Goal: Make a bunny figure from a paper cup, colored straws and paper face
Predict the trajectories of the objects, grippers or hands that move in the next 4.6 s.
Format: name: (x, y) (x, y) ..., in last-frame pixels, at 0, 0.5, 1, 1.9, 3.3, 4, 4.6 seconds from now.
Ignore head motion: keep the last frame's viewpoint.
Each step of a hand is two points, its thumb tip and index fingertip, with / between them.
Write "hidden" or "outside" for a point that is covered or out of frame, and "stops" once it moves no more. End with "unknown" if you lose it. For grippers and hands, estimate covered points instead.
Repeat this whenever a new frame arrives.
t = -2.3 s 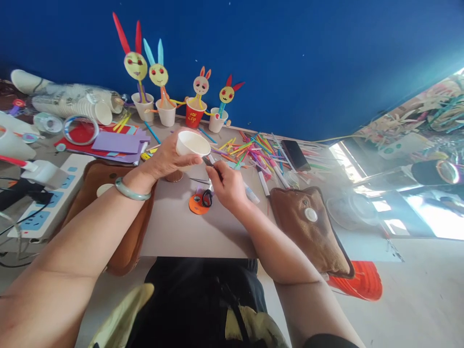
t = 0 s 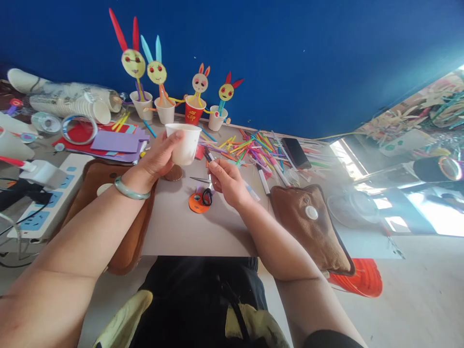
white paper cup: (184, 144) (189, 146) (192, 146) (193, 147) (189, 138) (206, 154) (215, 155)
small black thread snips: (208, 157) (210, 159) (208, 158) (208, 161) (222, 158) (225, 155) (234, 156)
left hand: (184, 130)/(194, 131) (185, 133)/(198, 131) (194, 144)/(201, 131) (198, 151)/(200, 131) (204, 153)/(187, 125) (208, 172)/(211, 141) (217, 175)/(211, 166)
right hand: (210, 159)/(210, 174) (210, 167)/(207, 177) (207, 163)/(207, 176) (206, 167)/(212, 177) (214, 158)/(218, 166) (217, 157)/(221, 167) (227, 156)/(233, 164)

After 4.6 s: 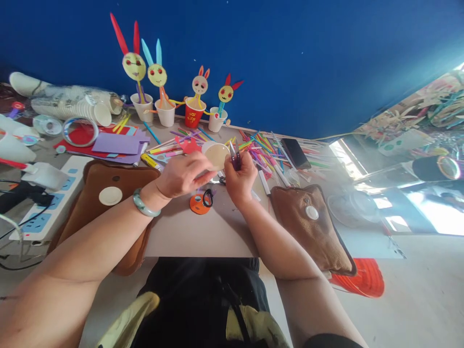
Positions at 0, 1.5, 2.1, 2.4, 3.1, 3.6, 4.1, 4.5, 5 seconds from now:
small black thread snips: (235, 157) (240, 157) (239, 157) (239, 157) (238, 158) (228, 164) (225, 165) stops
left hand: (218, 176)/(212, 167) (209, 158)/(205, 159) (209, 159)/(206, 159) (209, 159)/(205, 159) (207, 160)/(207, 160) (211, 162)/(205, 163) (215, 164)/(211, 167) (214, 163)/(207, 167) (211, 161)/(205, 165)
right hand: (228, 157)/(234, 165) (227, 153)/(231, 159) (227, 153)/(231, 159) (227, 153)/(231, 160) (226, 153)/(229, 160) (218, 161)/(224, 166) (217, 164)/(221, 167) stops

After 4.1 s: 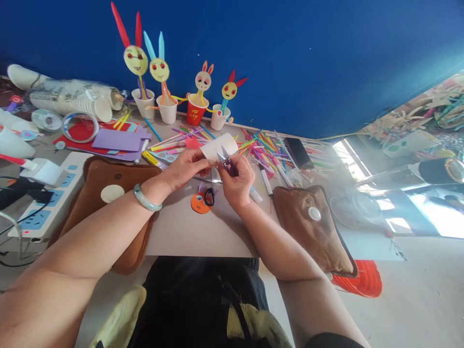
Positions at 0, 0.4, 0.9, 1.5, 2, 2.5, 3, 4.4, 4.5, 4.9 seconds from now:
small black thread snips: (228, 163) (230, 163) (227, 162) (218, 158) stops
left hand: (218, 163)/(214, 166) (217, 162)/(209, 166) (213, 159)/(207, 164) (205, 149)/(205, 152) stops

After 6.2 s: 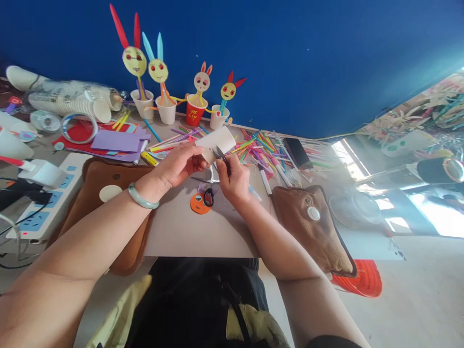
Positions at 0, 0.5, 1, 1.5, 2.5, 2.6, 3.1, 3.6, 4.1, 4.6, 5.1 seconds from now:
white paper cup: (216, 143) (216, 140) (215, 139) (216, 139) (218, 151) (218, 152) (220, 151) (209, 154) (204, 156) stops
small black thread snips: (222, 159) (219, 158) (219, 158) (219, 158) (241, 156) (239, 156) (241, 147) (229, 157) (221, 165) (221, 168) (220, 163)
right hand: (218, 160)/(219, 167) (215, 162)/(218, 167) (217, 161)/(219, 167) (217, 161)/(219, 167) (228, 154)/(239, 146) (226, 153)/(239, 140) (234, 149)/(231, 154) (218, 155)/(220, 160) (205, 167)/(215, 165) (206, 167)/(215, 170) (212, 162)/(217, 167)

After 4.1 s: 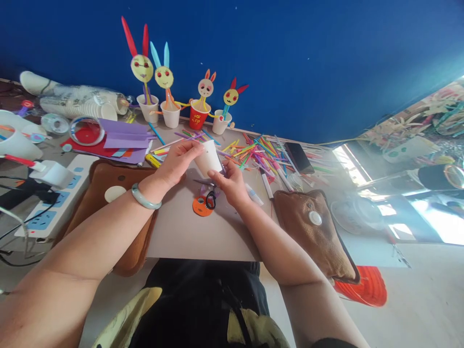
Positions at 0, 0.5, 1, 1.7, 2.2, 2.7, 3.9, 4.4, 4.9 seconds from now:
white paper cup: (207, 159) (207, 161) (206, 161) (208, 158) (215, 150) (214, 148) (211, 155) (206, 159) (204, 162)
right hand: (208, 170)/(217, 169) (208, 170)/(217, 173) (214, 165)/(219, 170) stops

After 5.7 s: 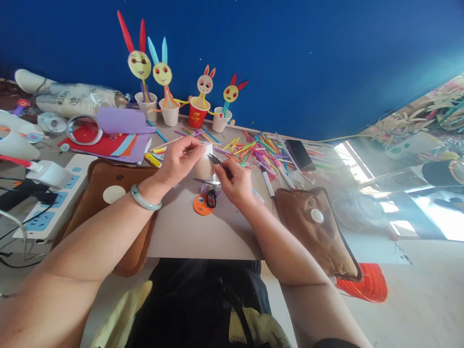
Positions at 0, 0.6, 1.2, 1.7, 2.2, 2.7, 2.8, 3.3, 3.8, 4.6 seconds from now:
white paper cup: (203, 161) (202, 162) (202, 164) (200, 166) (196, 170) (196, 168) (197, 167) (199, 167) (198, 169) (192, 178)
small black thread snips: (219, 163) (219, 164) (217, 165) (216, 167) (214, 169) (214, 167) (215, 167) (215, 166) (214, 168) (213, 173)
left hand: (210, 145)/(201, 153) (208, 147)/(200, 152) (207, 145)/(198, 155) (207, 145)/(198, 156) (207, 150)/(197, 158) (206, 149)/(197, 157) (206, 148)/(197, 156) (207, 146)/(197, 154) (206, 146)/(196, 156) (206, 157)/(196, 163)
right hand: (214, 164)/(217, 173) (213, 165)/(218, 172) (214, 167)/(216, 170) (213, 168)/(215, 171) (212, 171)/(216, 173) (211, 170)/(215, 172) (211, 169)/(215, 171) (212, 169)/(215, 170) (213, 169)/(215, 171) (211, 175)/(217, 178)

